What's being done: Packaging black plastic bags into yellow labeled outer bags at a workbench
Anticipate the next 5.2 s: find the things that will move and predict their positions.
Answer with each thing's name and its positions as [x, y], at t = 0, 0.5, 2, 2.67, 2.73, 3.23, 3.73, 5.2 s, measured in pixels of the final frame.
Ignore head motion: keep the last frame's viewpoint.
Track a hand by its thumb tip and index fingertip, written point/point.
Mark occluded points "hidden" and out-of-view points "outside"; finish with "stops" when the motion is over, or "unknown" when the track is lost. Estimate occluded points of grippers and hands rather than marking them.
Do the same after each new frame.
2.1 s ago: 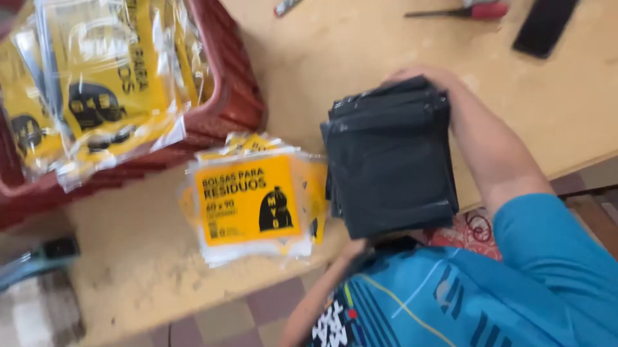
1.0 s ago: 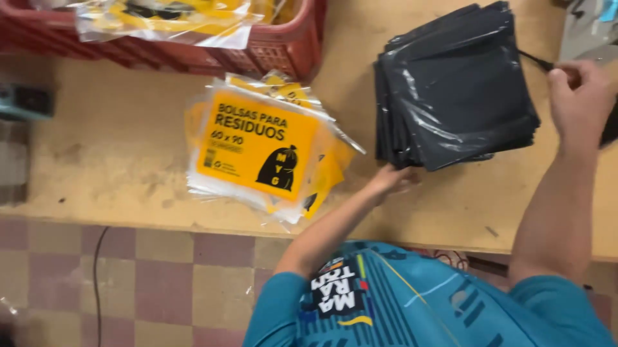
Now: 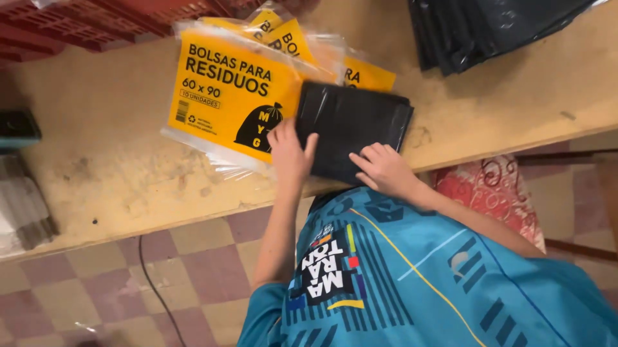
folded black plastic bag: [352, 130] [348, 128] [354, 143] [330, 154] [330, 157] [314, 156] [322, 178] hidden
yellow labeled outer bag: [235, 96] [238, 99] [243, 96] [247, 89] [247, 91] [251, 93] [294, 111] [122, 148]
left hand: [315, 134]/[289, 118] [310, 129]/[293, 120] [283, 125]/[282, 125] [300, 118]/[299, 114] [301, 125]/[300, 124] [266, 176]/[255, 176] [279, 191]/[280, 200] [279, 164]/[279, 148]
right hand: [357, 170]/[352, 154] [346, 170]/[345, 135] [389, 134]/[387, 130] [321, 123]/[318, 110] [323, 114]/[324, 105] [328, 101]/[329, 105] [363, 148]/[369, 154] unknown

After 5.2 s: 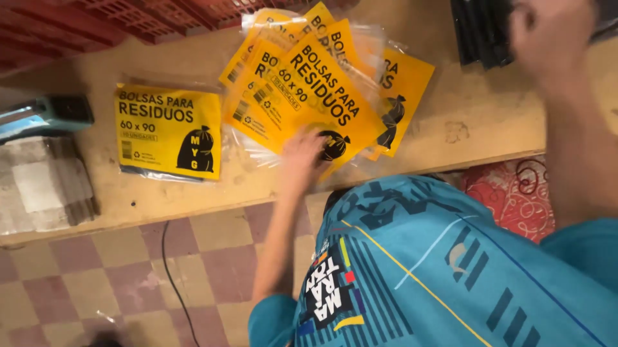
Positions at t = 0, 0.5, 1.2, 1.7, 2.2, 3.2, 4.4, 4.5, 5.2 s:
folded black plastic bag: hidden [414, 107] [417, 111] [406, 111] [381, 126] hidden hidden hidden hidden
folded black plastic bag: hidden hidden hidden hidden hidden hidden [424, 88] [425, 96] [429, 115]
yellow labeled outer bag: [317, 104] [279, 93] [282, 92] [278, 85] [279, 84] [359, 125] [163, 136] stops
left hand: [315, 154]/[316, 137] [335, 124]/[321, 112] [328, 114]/[331, 118] [320, 104]/[321, 108] [341, 105]/[324, 93] [342, 204]/[339, 194] [339, 131]/[333, 114] [376, 123]/[364, 99] [402, 77]/[405, 89]

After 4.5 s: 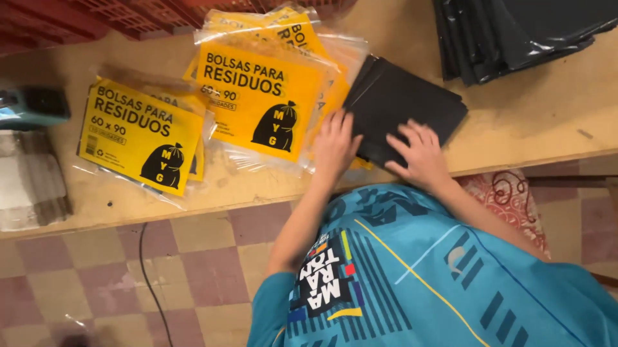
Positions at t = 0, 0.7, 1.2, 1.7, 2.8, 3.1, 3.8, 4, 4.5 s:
folded black plastic bag: [404, 114] [406, 132] [382, 116] [370, 113] [317, 163] [323, 164] [216, 143] [159, 131] hidden
yellow labeled outer bag: [257, 99] [257, 99] [258, 94] [256, 98] [270, 97] [270, 101] [267, 139] [136, 126] [152, 139]
left hand: [357, 137]/[346, 114] [382, 96]/[385, 107] [301, 119]/[292, 118] [294, 111]/[294, 116] [268, 176]/[261, 168] [276, 181]/[270, 171] [238, 167]/[229, 154] [126, 179]/[98, 180] [253, 149]/[241, 139]
right hand: [386, 163]/[389, 139] [428, 109]/[428, 93] [415, 98]/[412, 96] [405, 96]/[401, 95] [342, 102]/[348, 95] [338, 112]/[348, 111] [353, 123]/[348, 109] [481, 42]/[494, 20] [452, 80]/[448, 82]

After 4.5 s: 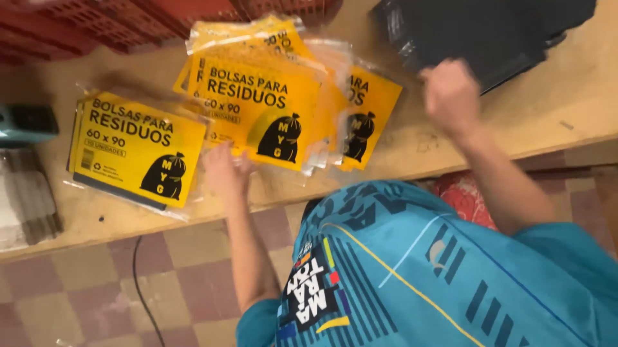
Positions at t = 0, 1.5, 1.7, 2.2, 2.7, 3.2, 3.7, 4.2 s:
folded black plastic bag: [462, 37] [383, 110] [388, 109] [387, 108] [356, 122] [327, 158] [325, 169] hidden
yellow labeled outer bag: [256, 111] [256, 111] [256, 111] [256, 108] [249, 102] [258, 94] [284, 118] [290, 128]
left hand: [243, 155]/[230, 145] [335, 116]/[313, 111] [351, 98]/[340, 92] [307, 137]/[297, 134] [289, 121]/[287, 122] [302, 123]/[300, 118] [290, 196]/[289, 185] [289, 185]/[274, 159]
right hand: [431, 79]/[428, 81] [402, 158]/[401, 121] [401, 115]/[409, 75] [417, 90]/[410, 81] [388, 107]/[383, 105] [331, 126]/[332, 120] [348, 136]/[352, 134] [319, 153]/[319, 159]

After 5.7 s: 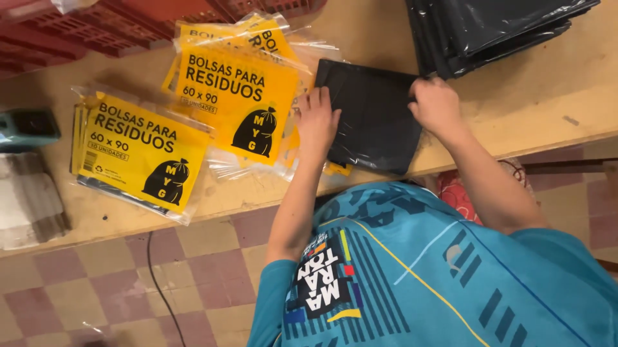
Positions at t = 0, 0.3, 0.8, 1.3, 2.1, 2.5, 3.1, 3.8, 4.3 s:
folded black plastic bag: [369, 116] [371, 110] [377, 109] [384, 110] [383, 110] [347, 118] [358, 119] [322, 152] [315, 146]
yellow labeled outer bag: [237, 101] [237, 101] [237, 101] [237, 101] [237, 97] [233, 97] [232, 95] [232, 99] [226, 93]
left hand: [338, 111]/[323, 88] [326, 95]/[317, 91] [327, 87]/[314, 89] [365, 104]/[345, 77] [289, 131]/[278, 126] [285, 124]/[274, 116] [278, 118]/[280, 122] [284, 117]/[275, 106] [267, 143]/[261, 133]
right hand: [410, 106]/[416, 87] [407, 81]/[413, 75] [361, 160]/[359, 116] [392, 176]/[384, 137] [419, 94]/[414, 91] [380, 110]/[377, 105] [389, 109]/[388, 110] [336, 137]/[332, 132] [307, 82]/[311, 77]

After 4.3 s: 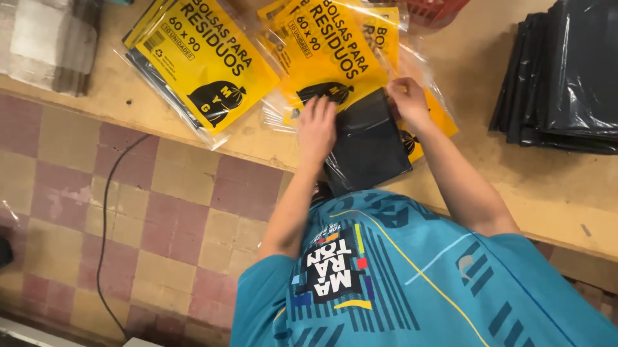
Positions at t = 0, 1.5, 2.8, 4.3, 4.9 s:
folded black plastic bag: hidden hidden [457, 139] [440, 132] [412, 141]
yellow labeled outer bag: [326, 53] [196, 44] stops
left hand: [331, 117]/[332, 105] [223, 91]/[224, 83] [449, 112]/[450, 103] [351, 99]/[345, 104] [354, 99]/[352, 99]
right hand: [390, 85]/[393, 83] [559, 98]/[568, 93] [480, 139]/[514, 110] [472, 157]/[470, 146] [441, 158]/[440, 153]

